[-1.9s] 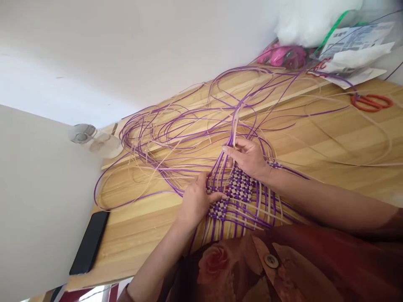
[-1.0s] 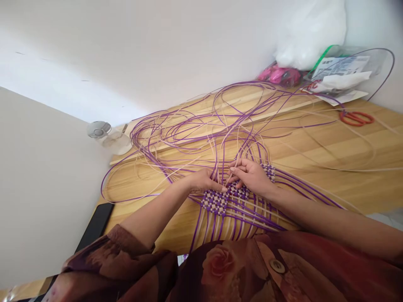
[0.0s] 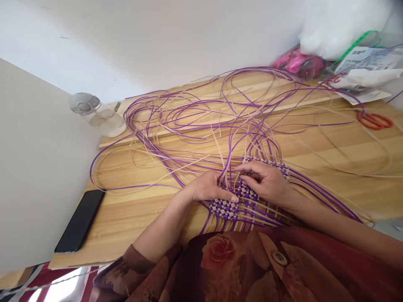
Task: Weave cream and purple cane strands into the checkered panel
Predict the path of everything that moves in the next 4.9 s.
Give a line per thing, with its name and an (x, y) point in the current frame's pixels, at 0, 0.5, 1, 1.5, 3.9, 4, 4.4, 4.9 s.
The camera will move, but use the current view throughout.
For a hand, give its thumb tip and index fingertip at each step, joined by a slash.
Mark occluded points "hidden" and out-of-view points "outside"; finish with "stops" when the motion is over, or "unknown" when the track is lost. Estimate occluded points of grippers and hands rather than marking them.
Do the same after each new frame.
purple and cream checkered woven panel: (243, 193) (247, 185) (249, 185) (255, 182) (253, 182) (253, 183) (251, 188) (254, 192)
long cream cane strand: (238, 174) (241, 163) (243, 175) (247, 202) hidden (267, 214) (244, 194) (246, 200)
left hand: (239, 202)/(230, 195) (238, 186)/(234, 179) (238, 189)/(237, 185) (244, 192)/(242, 188) (241, 185)/(238, 184) (241, 185)/(237, 184) (242, 188)/(237, 186) (249, 193)/(243, 188)
right hand: (243, 176)/(236, 170) (245, 161)/(239, 159) (255, 178)/(242, 174) (242, 196)/(232, 180) unknown

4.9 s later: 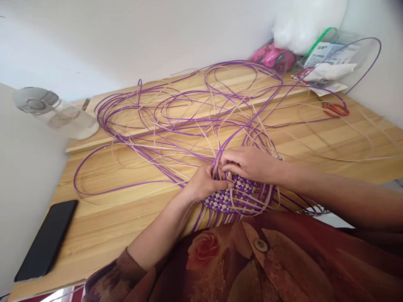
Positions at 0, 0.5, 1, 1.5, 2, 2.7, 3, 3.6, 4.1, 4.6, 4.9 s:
left hand: (233, 185)/(228, 181) (237, 185)/(231, 179) (234, 180)/(227, 186) (235, 180)/(231, 184) (227, 190)/(211, 167) (236, 187)/(233, 186) (241, 189)/(237, 181) (234, 184)/(231, 181) (235, 183)/(231, 183) (226, 179)/(223, 181) (223, 176)/(216, 173)
right hand: (223, 167)/(225, 168) (242, 179)/(246, 186) (243, 187)/(248, 193) (234, 176)/(235, 180) (234, 176)/(235, 179) (236, 175)/(235, 178) (235, 174)/(235, 177) (237, 179)/(229, 173) (242, 211)/(243, 195) (234, 184)/(230, 179) (237, 180)/(235, 182)

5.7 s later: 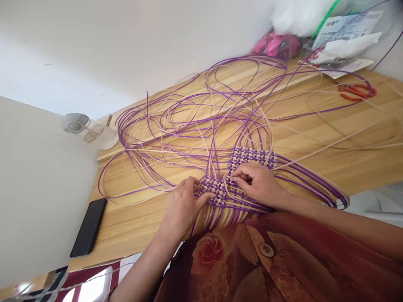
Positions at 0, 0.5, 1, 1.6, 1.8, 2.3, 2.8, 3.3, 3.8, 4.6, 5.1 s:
left hand: (211, 192)/(199, 185) (202, 203)/(207, 197) (226, 188)/(222, 176) (217, 187)/(220, 187) (196, 194)/(191, 206) (206, 192)/(198, 191) (221, 190)/(214, 178) (219, 189)/(212, 178) (221, 187)/(221, 179) (229, 183)/(227, 182) (230, 173)/(223, 179)

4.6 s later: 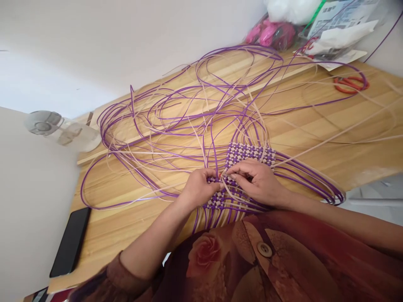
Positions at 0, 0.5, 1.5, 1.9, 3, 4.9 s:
left hand: (225, 184)/(223, 183) (226, 174)/(219, 179) (220, 172)/(212, 170) (219, 168)/(213, 169) (226, 177)/(219, 182) (221, 174)/(211, 182)

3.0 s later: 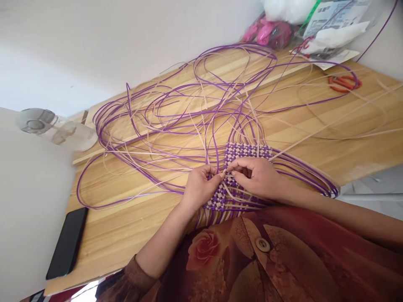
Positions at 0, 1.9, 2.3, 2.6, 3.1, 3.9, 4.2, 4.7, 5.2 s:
purple and cream checkered woven panel: (232, 174) (227, 173) (225, 172) (224, 171) (223, 173) (224, 177) (224, 177) (229, 173) (227, 175)
long cream cane strand: (225, 185) hidden hidden hidden (223, 155) (226, 156) (226, 157) (234, 180) (223, 172)
left hand: (226, 174)/(219, 179) (221, 171)/(211, 179) (220, 172)/(209, 180) (219, 172)/(208, 179) (220, 173)/(209, 179) (222, 174)/(212, 180) (224, 176)/(213, 182) stops

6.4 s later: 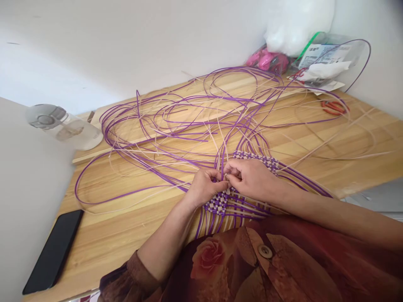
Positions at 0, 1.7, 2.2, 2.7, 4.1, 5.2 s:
long cream cane strand: (227, 179) hidden (216, 169) (162, 142) (216, 172) (208, 174)
left hand: (230, 184)/(222, 187) (235, 182)/(224, 187) (234, 183)/(223, 188) (234, 181)/(224, 188) (230, 179)/(224, 183) (223, 178)/(219, 185)

